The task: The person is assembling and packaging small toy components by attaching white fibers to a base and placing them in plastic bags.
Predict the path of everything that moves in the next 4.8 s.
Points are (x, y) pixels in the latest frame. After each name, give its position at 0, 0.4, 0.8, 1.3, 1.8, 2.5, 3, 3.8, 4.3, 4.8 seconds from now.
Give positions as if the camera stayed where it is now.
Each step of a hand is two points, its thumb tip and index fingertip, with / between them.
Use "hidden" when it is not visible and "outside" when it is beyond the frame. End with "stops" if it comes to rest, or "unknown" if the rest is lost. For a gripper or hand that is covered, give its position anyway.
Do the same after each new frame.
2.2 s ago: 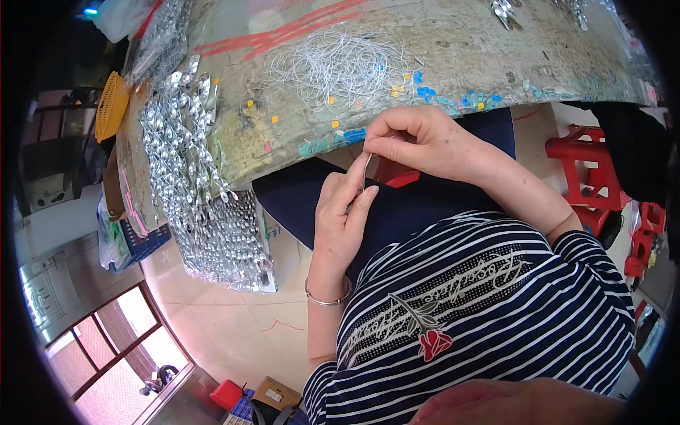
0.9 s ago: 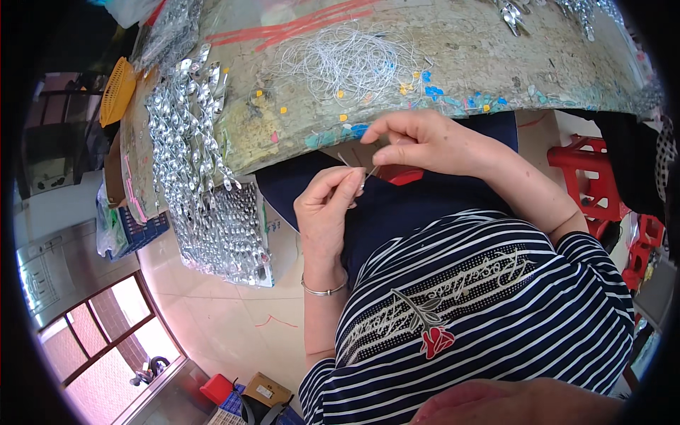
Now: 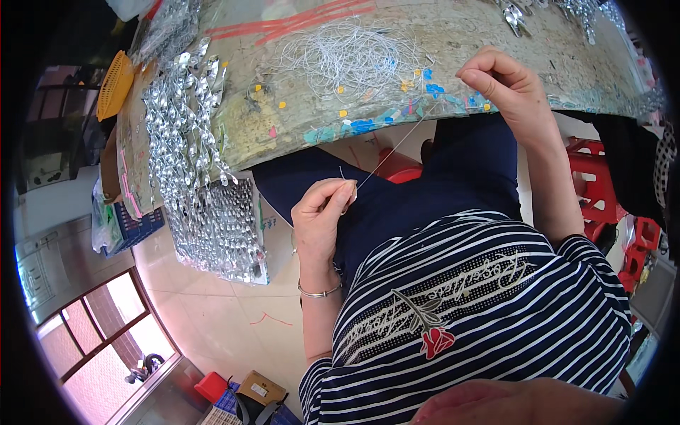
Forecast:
twisted silver strip: (350, 200) (330, 222) (304, 250) (305, 251) (306, 251) (308, 248) (308, 247) (307, 249) (303, 248) (311, 245)
thin white string: (398, 145) (368, 142) (377, 146) (384, 153) (387, 160) (381, 153) (383, 156) (387, 160) (397, 150) (378, 155)
left hand: (348, 189)/(350, 183) (369, 155)/(372, 146) (377, 161)/(381, 154) (384, 168)/(388, 161) (387, 172)/(389, 166) (378, 164)/(376, 153) (379, 171)/(379, 159) (384, 171)/(384, 165) (377, 173)/(376, 164) (377, 167)/(378, 159)
right hand: (468, 77)/(464, 78) (398, 136)/(394, 133) (390, 138)/(389, 135) (390, 142)/(385, 141) (387, 150)/(391, 149) (386, 147)/(388, 147) (391, 149)/(380, 148) (389, 154)/(391, 155) (415, 129)/(423, 132) (397, 166)/(397, 160)

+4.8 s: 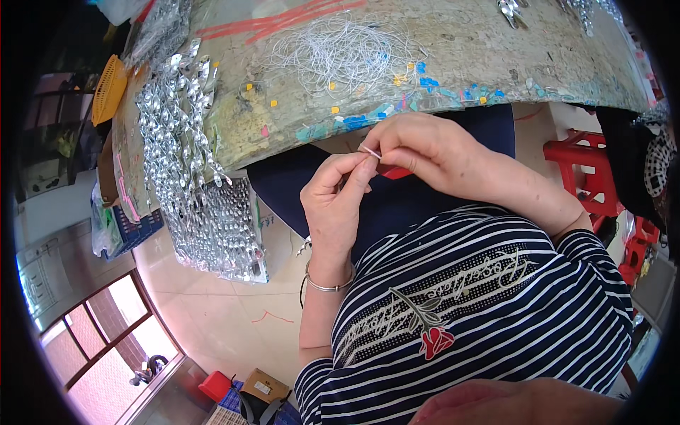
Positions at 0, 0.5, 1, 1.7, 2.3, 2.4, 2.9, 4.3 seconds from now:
thin white string: (371, 152) (364, 151) (373, 159) (366, 156) (366, 155) (365, 154) (369, 161) (397, 155)
left hand: (370, 164)/(371, 156) (365, 164)/(367, 157) (377, 169)/(378, 171) (371, 169)/(369, 163) (366, 166)/(368, 161) (366, 167)/(368, 162) (372, 169)/(372, 163) (386, 193)/(391, 181)
right hand: (389, 164)/(390, 157) (383, 165)/(385, 156) (371, 150)/(378, 152) (384, 160)/(385, 155) (379, 160)/(384, 156) (376, 155)/(379, 158) (375, 154)/(374, 157) (403, 102)/(402, 111)

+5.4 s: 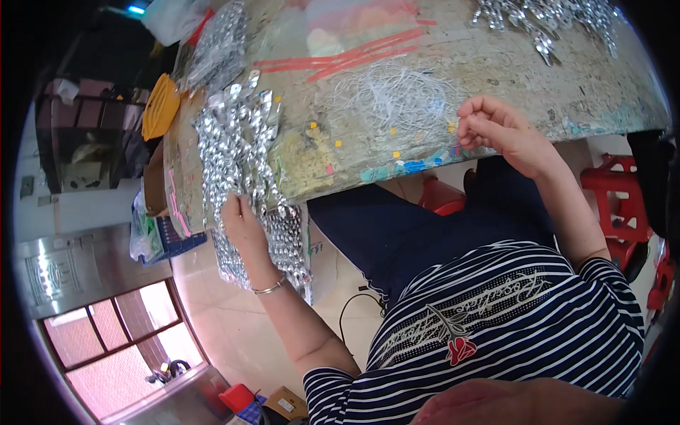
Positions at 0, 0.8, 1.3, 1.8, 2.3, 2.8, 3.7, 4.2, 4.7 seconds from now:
twisted silver strip: hidden (530, 37) (526, 39) (427, 186) (433, 194) (418, 197) (376, 206) (403, 203) (390, 187)
thin white string: hidden hidden hidden hidden hidden (424, 50) (425, 187) (422, 208) (434, 179)
left hand: (247, 200)/(241, 194) (295, 214)/(286, 202) (338, 209)/(336, 197) (420, 204)/(408, 181) (432, 212)/(434, 193) (421, 217)/(422, 200) (395, 211)/(397, 206) (417, 211)/(417, 207) (387, 202)/(396, 188)
right hand: (473, 116)/(463, 115) (533, 30)/(536, 20) (529, 42)/(530, 48) (475, 177)/(476, 162) (434, 64)/(433, 59) (432, 48)/(439, 52) (451, 169)/(457, 169) (434, 211)/(418, 194) (447, 173)/(446, 181)

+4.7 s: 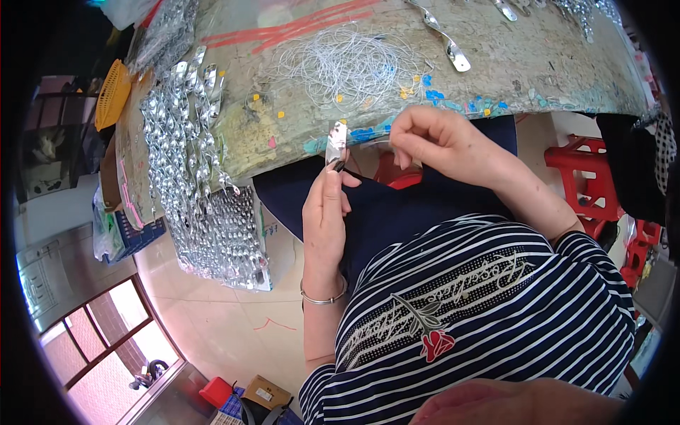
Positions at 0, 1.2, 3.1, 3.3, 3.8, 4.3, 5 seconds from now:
twisted silver strip: (336, 157) (349, 174) (370, 187) (380, 184) (335, 210) (342, 210) (303, 265)
thin white string: (385, 146) (368, 143) (382, 163) (377, 170) (368, 184) (383, 161) (375, 163)
left hand: (333, 173)/(344, 159) (368, 192)/(345, 152) (374, 201)/(376, 170) (372, 186)/(376, 168) (333, 197)/(335, 191) (340, 192)/(342, 184) (369, 179)/(372, 170)
right hand: (399, 139)/(399, 148) (389, 149)/(395, 149) (379, 148)/(378, 151) (374, 162)/(372, 167) (409, 169)/(408, 165) (428, 119)/(430, 121) (385, 152)/(385, 150)

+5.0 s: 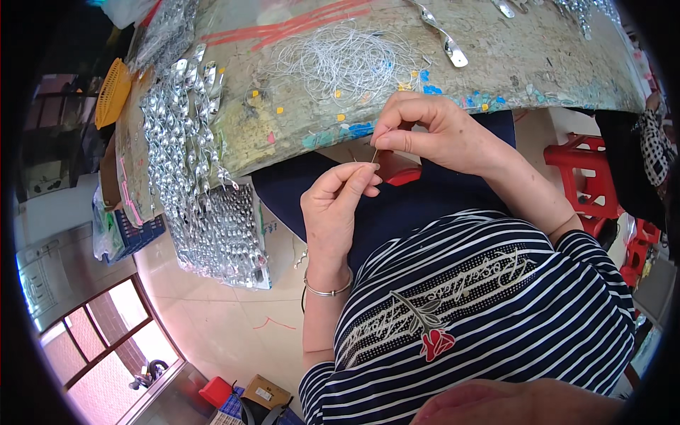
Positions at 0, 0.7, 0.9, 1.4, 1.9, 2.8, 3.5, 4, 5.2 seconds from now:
right hand: (383, 144)/(383, 143) (375, 134)/(367, 141) (374, 139)/(370, 147) (377, 169)/(375, 164) (373, 152)/(368, 153) (378, 150)/(367, 154) (378, 159)/(374, 165) (378, 150)/(369, 157) (382, 158)/(385, 164)

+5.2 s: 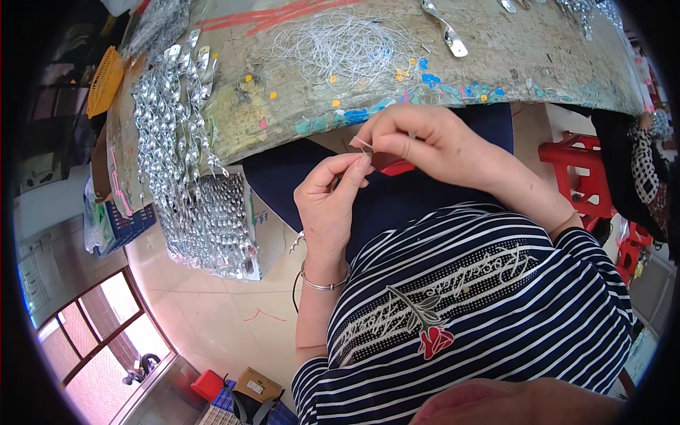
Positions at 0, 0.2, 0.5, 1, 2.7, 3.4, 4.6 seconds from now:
twisted silver strip: (297, 241) (297, 244) (298, 244) (301, 240) (301, 241) (302, 241) (354, 184)
thin white string: (363, 146) (357, 150) (354, 151) (365, 154) (361, 152) (361, 150) (416, 93)
left hand: (361, 163)/(361, 154) (355, 159)/(359, 152) (354, 159)/(357, 155) (363, 161)/(366, 162) (361, 163)/(363, 157) (363, 163)/(360, 154) (349, 213)/(351, 199)
right hand: (380, 143)/(382, 150) (377, 169)/(370, 162) (371, 173)/(368, 165) (361, 144)/(369, 152) (373, 154)/(375, 153) (370, 148)/(373, 151) (443, 34)/(441, 41)

